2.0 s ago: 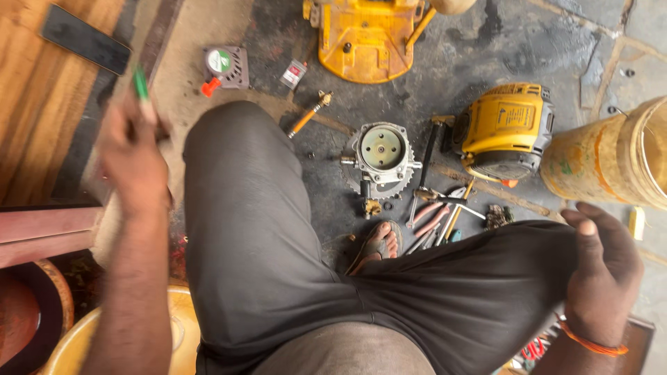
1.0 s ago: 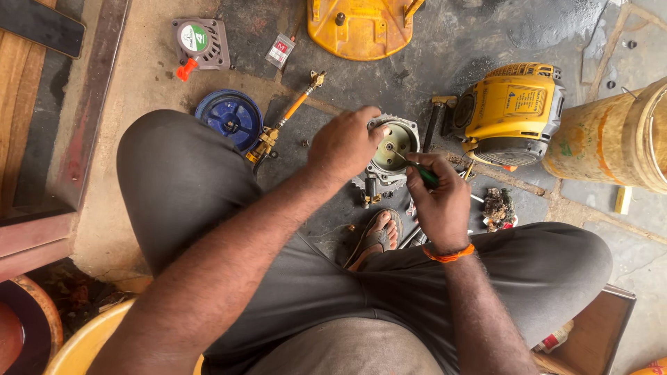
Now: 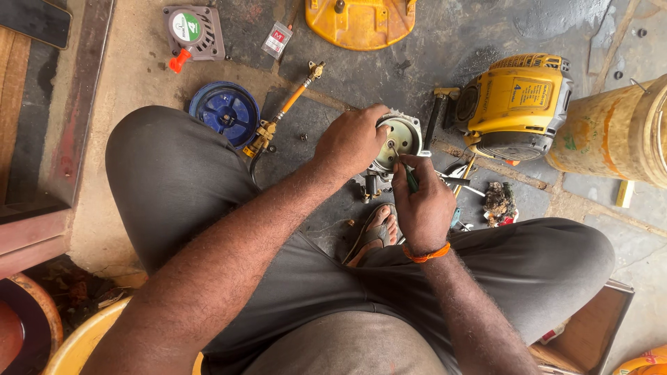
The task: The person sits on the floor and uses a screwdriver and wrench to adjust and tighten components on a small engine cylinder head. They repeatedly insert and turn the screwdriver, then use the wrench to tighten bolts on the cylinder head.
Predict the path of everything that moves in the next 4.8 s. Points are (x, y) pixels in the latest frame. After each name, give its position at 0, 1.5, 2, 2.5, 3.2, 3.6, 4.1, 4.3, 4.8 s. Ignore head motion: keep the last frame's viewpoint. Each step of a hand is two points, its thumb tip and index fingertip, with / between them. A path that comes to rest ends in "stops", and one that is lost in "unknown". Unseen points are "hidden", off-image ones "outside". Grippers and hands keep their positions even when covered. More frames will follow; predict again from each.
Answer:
small green-handled screwdriver: (407, 173) (403, 174) (404, 175) (404, 170) (408, 172) (404, 173) (399, 171) (400, 165) (451, 153)
right hand: (397, 167)/(405, 161) (394, 165)/(400, 159) (396, 167)/(400, 160) (395, 165)/(399, 161) (394, 164)/(399, 152) (395, 166)/(398, 150) (394, 160)/(396, 151) (395, 160)/(397, 153) (447, 154)/(443, 145)

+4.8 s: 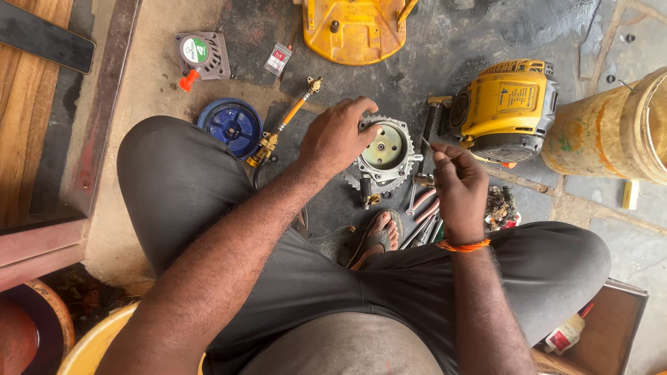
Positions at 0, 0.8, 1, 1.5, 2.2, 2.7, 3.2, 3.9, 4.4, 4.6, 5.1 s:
small green-handled screwdriver: (442, 155) (407, 124) (403, 124) (405, 121) (403, 125) (408, 126) (406, 133) (403, 150) (393, 161) (394, 162) (399, 156)
left hand: (378, 131)/(370, 111) (379, 129)/(371, 119) (378, 131)/(371, 120) (374, 146)/(371, 120) (375, 148)/(370, 121) (380, 133)/(368, 121) (377, 133)/(369, 121) (381, 131)/(368, 123) (380, 131)/(367, 121) (384, 130)/(366, 126) (376, 134)/(370, 119)
right hand: (439, 156)/(434, 148) (396, 132)/(405, 119) (392, 132)/(402, 121) (394, 131)/(404, 97) (402, 132)/(406, 97) (405, 132)/(410, 99) (403, 140)/(407, 109) (399, 155)/(402, 136) (386, 165)/(388, 154) (391, 165)/(391, 153) (396, 162)/(398, 147)

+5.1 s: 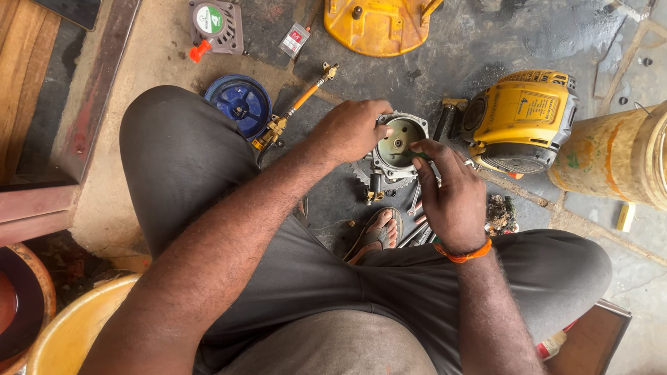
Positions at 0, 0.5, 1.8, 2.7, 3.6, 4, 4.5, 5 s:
small green-handled screwdriver: (418, 156) (410, 153) (416, 137) (428, 135) (428, 147) (421, 152) (420, 158) (414, 159)
right hand: (414, 162)/(419, 146) (406, 159)/(411, 144) (414, 143)/(419, 129) (428, 138)/(432, 130) (427, 151)/(428, 140) (421, 155)/(425, 142) (415, 162)/(421, 150) (410, 164)/(414, 150)

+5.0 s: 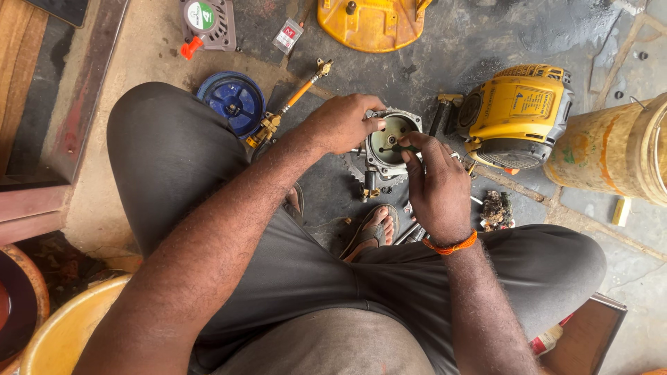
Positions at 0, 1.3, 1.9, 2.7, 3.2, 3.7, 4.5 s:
small green-handled screwdriver: (407, 149) (404, 133) (415, 128) (427, 130) (429, 132) (428, 133) (422, 142)
right hand: (403, 154)/(407, 140) (400, 137)/(406, 125) (411, 133)/(418, 119) (419, 130)/(430, 120) (420, 133)/(433, 124) (419, 135)/(432, 124) (409, 145)/(420, 131)

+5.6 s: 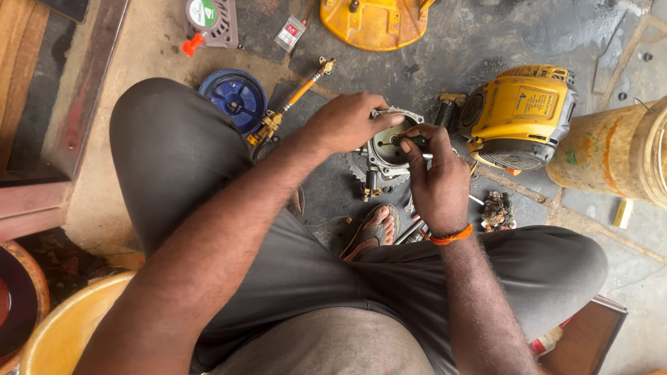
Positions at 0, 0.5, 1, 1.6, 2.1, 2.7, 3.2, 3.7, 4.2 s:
small green-handled screwdriver: (414, 141) (416, 132) (423, 125) (424, 127) (428, 129) (422, 140) (431, 146) (452, 138) (438, 147)
right hand: (403, 144)/(415, 132) (405, 134)/(417, 124) (411, 126)/(425, 117) (416, 127)/(426, 119) (418, 127)/(430, 120) (412, 137)/(423, 128) (422, 146)/(431, 135) (463, 127)/(463, 120) (427, 138)/(427, 139)

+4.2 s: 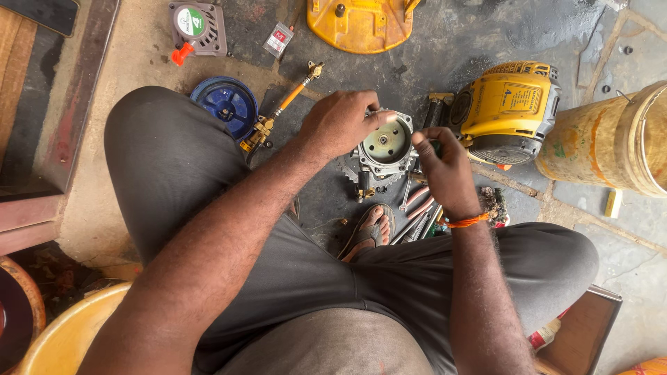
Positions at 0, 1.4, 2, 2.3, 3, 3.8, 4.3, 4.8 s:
small green-handled screwdriver: (427, 146) (438, 157) (424, 167) (424, 173) hidden hidden hidden (414, 223)
left hand: (387, 123)/(371, 116) (383, 134)/(368, 115) (386, 132)/(368, 113) (383, 132)/(367, 115) (401, 81)/(375, 51) (357, 80)/(339, 76) (375, 92)/(362, 71) (445, 123)/(447, 111)
right hand: (416, 138)/(417, 139) (431, 161)/(440, 152) (421, 161)/(440, 174) (424, 176)/(433, 173) (502, 219)/(506, 210) (418, 233)/(434, 224) (426, 247)/(433, 250) outside

